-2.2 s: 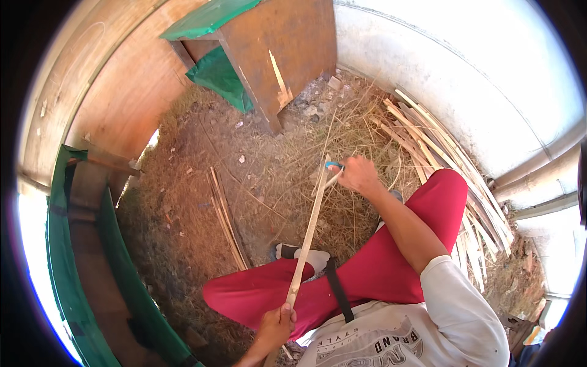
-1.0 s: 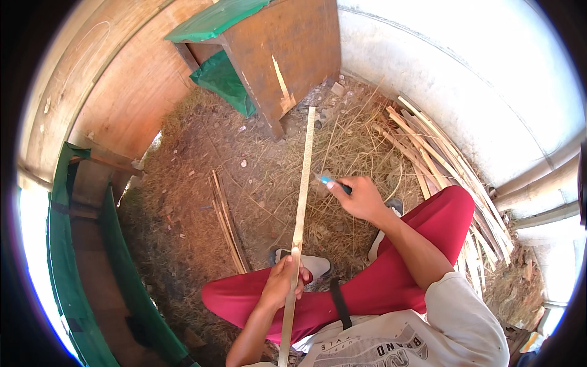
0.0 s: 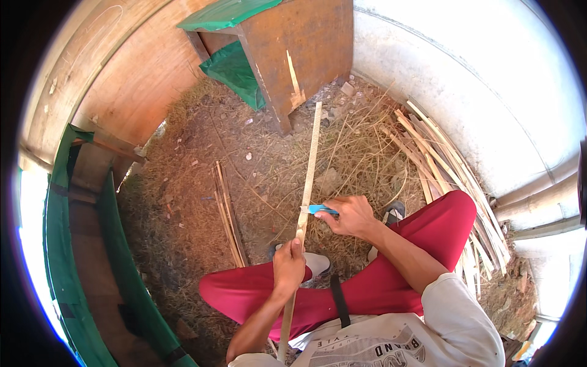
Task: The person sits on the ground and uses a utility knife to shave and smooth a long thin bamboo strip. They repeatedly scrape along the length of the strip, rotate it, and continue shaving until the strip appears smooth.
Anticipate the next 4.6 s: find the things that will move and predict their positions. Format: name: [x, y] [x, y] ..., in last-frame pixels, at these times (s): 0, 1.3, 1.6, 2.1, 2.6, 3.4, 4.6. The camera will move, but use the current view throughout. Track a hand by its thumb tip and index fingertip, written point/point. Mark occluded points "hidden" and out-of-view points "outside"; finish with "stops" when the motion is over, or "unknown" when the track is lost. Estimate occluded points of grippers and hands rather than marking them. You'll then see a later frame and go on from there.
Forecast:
long thin bamboo strip: [301, 231] [306, 252] [309, 258] [300, 262] [304, 264] [297, 214] [318, 203]
blue utility knife: [321, 210] [341, 175] [353, 162] [348, 162] [368, 161] [351, 169] [361, 166]
left hand: [296, 241]/[301, 253] [294, 281]/[297, 294] [292, 294]/[295, 306] [281, 298]/[285, 314] [276, 303]/[280, 318] [286, 247]/[296, 272] [293, 238]/[296, 244]
right hand: [318, 216]/[326, 206] [338, 178]/[344, 174] [349, 164]/[354, 165] [348, 165]/[357, 169] [363, 162]/[373, 169] [337, 159]/[326, 167] [335, 165]/[341, 167]

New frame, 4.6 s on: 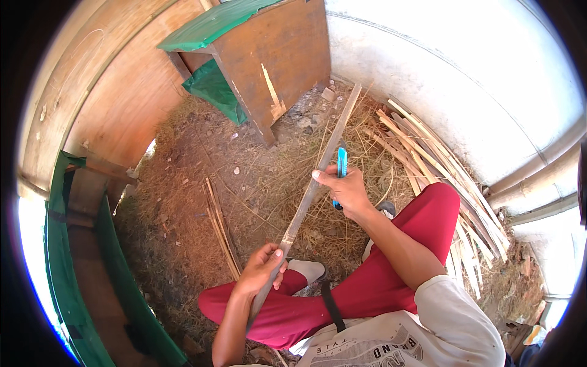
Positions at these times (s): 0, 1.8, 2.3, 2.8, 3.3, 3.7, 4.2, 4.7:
long thin bamboo strip: [302, 213] [290, 227] [292, 237] [299, 255] [294, 264] [282, 265] [293, 235] [291, 241]
blue utility knife: [341, 172] [307, 212] [308, 213] [332, 170] [334, 164] [320, 177] [305, 221] [308, 218]
left hand: [280, 249]/[285, 254] [281, 241]/[295, 249] [286, 244]/[296, 256] [283, 276]/[293, 290] [277, 295]/[288, 309] [269, 298]/[282, 310] [288, 244]/[300, 251] [286, 252]/[299, 260]
right hand: [314, 174]/[322, 175] [307, 219]/[312, 211] [307, 219]/[313, 209] [327, 180]/[334, 179] [333, 166]/[343, 169] [318, 181]/[330, 190] [304, 225]/[309, 221] [307, 223]/[311, 214]

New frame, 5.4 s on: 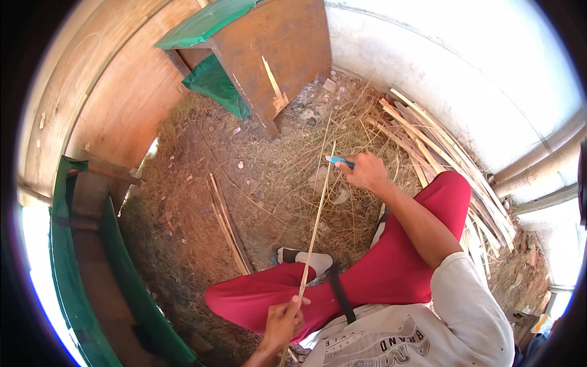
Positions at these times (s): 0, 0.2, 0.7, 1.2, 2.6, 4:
long thin bamboo strip: [309, 257] [308, 260] [285, 246] [291, 227] [296, 231] [282, 226]
blue utility knife: [340, 161] [346, 155] [328, 182] [317, 193] [314, 196] [356, 147]
left hand: [297, 296]/[308, 304] [289, 316]/[300, 323] [273, 273]/[294, 281] [284, 234]/[295, 247] [290, 240]/[297, 254] [269, 254]/[269, 264]
right hand: [338, 167]/[347, 168] [347, 159]/[357, 163] [328, 185]/[341, 186] [315, 199]/[319, 198] [314, 202]/[320, 194] [338, 139]/[337, 150]

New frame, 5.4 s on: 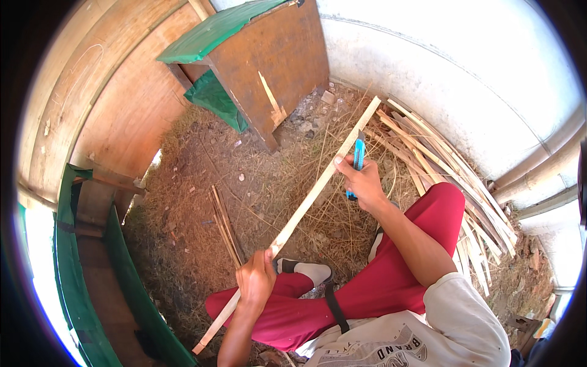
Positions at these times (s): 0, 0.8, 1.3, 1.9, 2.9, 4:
long thin bamboo strip: [288, 229] [285, 227] [285, 227] [284, 227] [294, 251] [288, 262]
blue utility knife: [358, 161] [361, 161] [360, 162] [307, 216] [314, 198] [337, 185]
left hand: [268, 252]/[265, 260] [266, 246]/[262, 255] [266, 247]/[261, 254] [275, 244]/[283, 260] [287, 274]/[295, 287] [281, 278]/[286, 284]
right hand: [336, 160]/[341, 165] [341, 158]/[341, 165] [339, 158]/[340, 166] [308, 220]/[315, 216] [315, 203]/[323, 198] [338, 189]/[351, 186]

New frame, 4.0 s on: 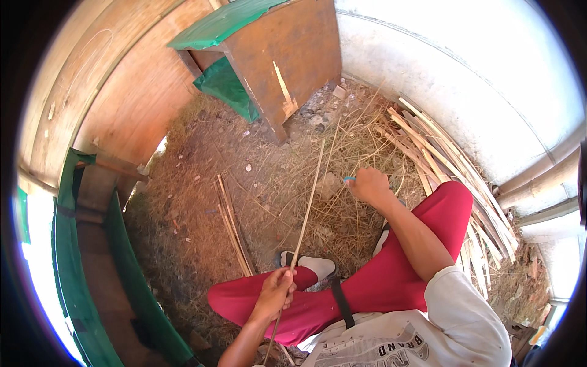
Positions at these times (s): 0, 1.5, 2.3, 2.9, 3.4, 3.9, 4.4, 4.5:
long thin bamboo strip: [296, 254] [310, 239] [290, 247] [271, 238] [264, 86] [334, 156] [335, 161] [340, 160]
blue utility knife: [349, 179] [335, 175] [364, 174] [321, 210] [338, 190] [339, 186] [340, 183] [345, 181]
left hand: [288, 270]/[293, 277] [306, 259]/[302, 267] [275, 300]/[270, 305] [251, 249]/[252, 247] [229, 239]/[227, 241] [319, 256]/[307, 243] [324, 252]/[332, 251] [323, 249]/[330, 252]
right hand: [349, 183]/[362, 181] [329, 189]/[336, 183] [361, 171]/[376, 176] [328, 209]/[327, 198] [323, 195]/[325, 190] [324, 192]/[327, 193] [326, 188]/[331, 192] [330, 186]/[335, 194]

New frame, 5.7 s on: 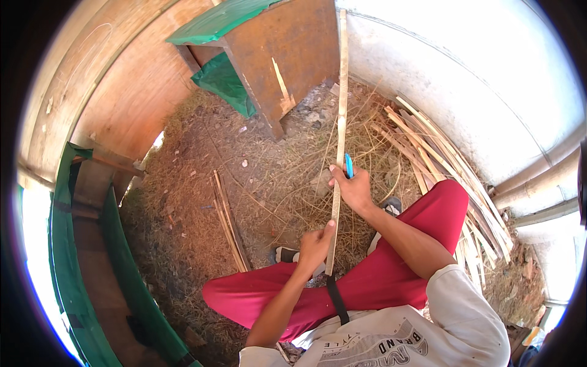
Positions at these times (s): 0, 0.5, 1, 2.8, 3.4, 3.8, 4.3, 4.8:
long thin bamboo strip: [341, 145] [348, 135] [344, 131] [333, 175] [333, 155] [317, 169] [317, 180] [316, 203]
blue utility knife: [349, 166] [358, 160] [350, 161] [349, 176] [338, 174] [323, 186] [326, 201] [335, 184]
left hand: [330, 221]/[327, 243] [344, 215]/[342, 223] [282, 227]/[279, 224] [325, 233]/[330, 227] [313, 235]/[317, 230] [300, 232]/[312, 243] [300, 243]/[306, 257] [301, 270]/[307, 285]
right hand: [332, 168]/[331, 172] [340, 159]/[338, 163] [336, 160]/[336, 165] [334, 167]/[327, 176] [321, 184]/[325, 191] [323, 191]/[328, 190] [325, 207]/[330, 199] [334, 188]/[338, 183]

